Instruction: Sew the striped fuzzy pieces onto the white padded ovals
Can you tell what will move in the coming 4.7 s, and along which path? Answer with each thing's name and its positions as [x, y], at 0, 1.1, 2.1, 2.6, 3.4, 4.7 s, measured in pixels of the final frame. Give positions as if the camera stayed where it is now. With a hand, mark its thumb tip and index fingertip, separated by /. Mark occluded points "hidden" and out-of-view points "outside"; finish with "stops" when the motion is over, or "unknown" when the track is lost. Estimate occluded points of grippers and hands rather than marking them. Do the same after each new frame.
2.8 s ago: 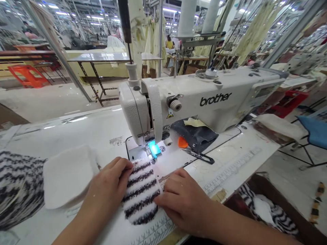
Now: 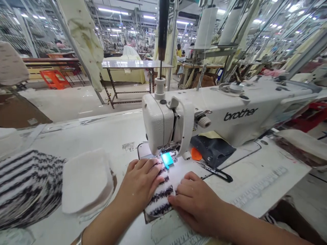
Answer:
striped fuzzy oval with white backing: [159, 191] [161, 182] [154, 168] [154, 164] [150, 166] [155, 167]
left hand: [162, 175]/[165, 168] [164, 185]/[169, 186] [157, 172]/[163, 174] [158, 165]/[159, 166] [146, 166]/[146, 169] [160, 173]/[166, 170]
right hand: [177, 202]/[173, 204] [180, 195]/[180, 197] [167, 176]/[169, 179] [169, 172]/[168, 174] [174, 170]/[172, 173] [165, 183]/[169, 182]

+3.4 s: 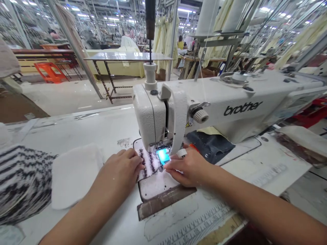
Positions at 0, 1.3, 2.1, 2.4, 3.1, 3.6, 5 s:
striped fuzzy oval with white backing: [145, 163] [150, 164] [150, 168] [151, 175] [145, 171] [145, 170] [147, 156]
left hand: [141, 163]/[141, 166] [154, 171]/[161, 167] [153, 168]/[158, 169] [154, 165]/[156, 168] [134, 189]/[146, 185] [148, 189]/[147, 197] [157, 176]/[165, 169]
right hand: [169, 168]/[167, 170] [160, 180]/[165, 179] [161, 173]/[164, 173] [162, 172]/[162, 173] [158, 194]/[158, 191] [154, 197]/[160, 194] [165, 188]/[168, 188]

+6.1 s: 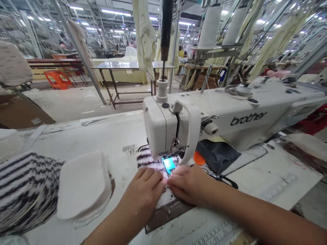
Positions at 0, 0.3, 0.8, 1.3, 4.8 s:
striped fuzzy oval with white backing: [151, 163] [150, 160] [146, 154] [145, 153] hidden
left hand: [166, 186]/[169, 184] [165, 183]/[167, 182] [162, 177]/[166, 176] [161, 176]/[165, 175] unknown
right hand: [171, 184]/[174, 186] [171, 181]/[172, 183] [171, 171]/[167, 168] [171, 173]/[167, 173] unknown

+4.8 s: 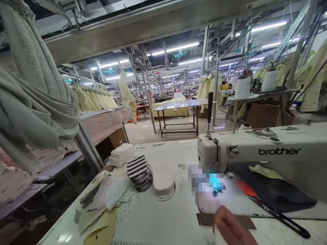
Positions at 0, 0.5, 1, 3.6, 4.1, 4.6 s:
striped fuzzy oval with white backing: hidden outside [247, 243] hidden hidden hidden
striped fuzzy oval piece: [137, 167] [137, 167] [137, 167] [134, 170] [158, 191] [197, 224]
white padded oval: [163, 177] [163, 177] [163, 177] [203, 223] hidden hidden

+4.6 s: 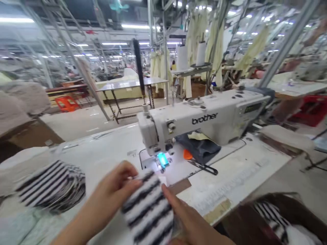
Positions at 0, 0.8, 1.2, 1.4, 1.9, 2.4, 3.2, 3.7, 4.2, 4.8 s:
striped fuzzy oval piece: [148, 210] [137, 202] [139, 196] [139, 194] [138, 195] [142, 194] [151, 177] [153, 177] [153, 174] [152, 169]
right hand: outside/[163, 189] [159, 210]/[151, 214] [157, 208]/[155, 212] [159, 208]/[156, 212] [163, 210]/[158, 214] [162, 208]/[159, 214] [170, 190]/[168, 195] [169, 189]/[170, 196] [172, 192]/[173, 197] [167, 182]/[170, 184]

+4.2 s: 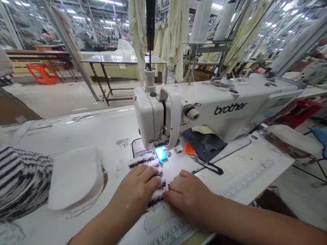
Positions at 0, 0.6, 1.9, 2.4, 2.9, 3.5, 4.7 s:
striped fuzzy oval piece: [151, 178] [150, 173] [142, 158] [142, 161] [138, 167] [147, 165] [148, 165]
left hand: [159, 182]/[163, 181] [156, 171]/[160, 168] [151, 161]/[151, 159] [134, 159]/[135, 163] [118, 167]/[125, 172] [148, 176]/[147, 174] [150, 168]/[157, 171]
right hand: [170, 194]/[171, 200] [164, 181]/[167, 183] [164, 162]/[162, 165] [161, 172]/[159, 172] [161, 175]/[163, 176] [162, 177]/[162, 178] [161, 170]/[160, 172]

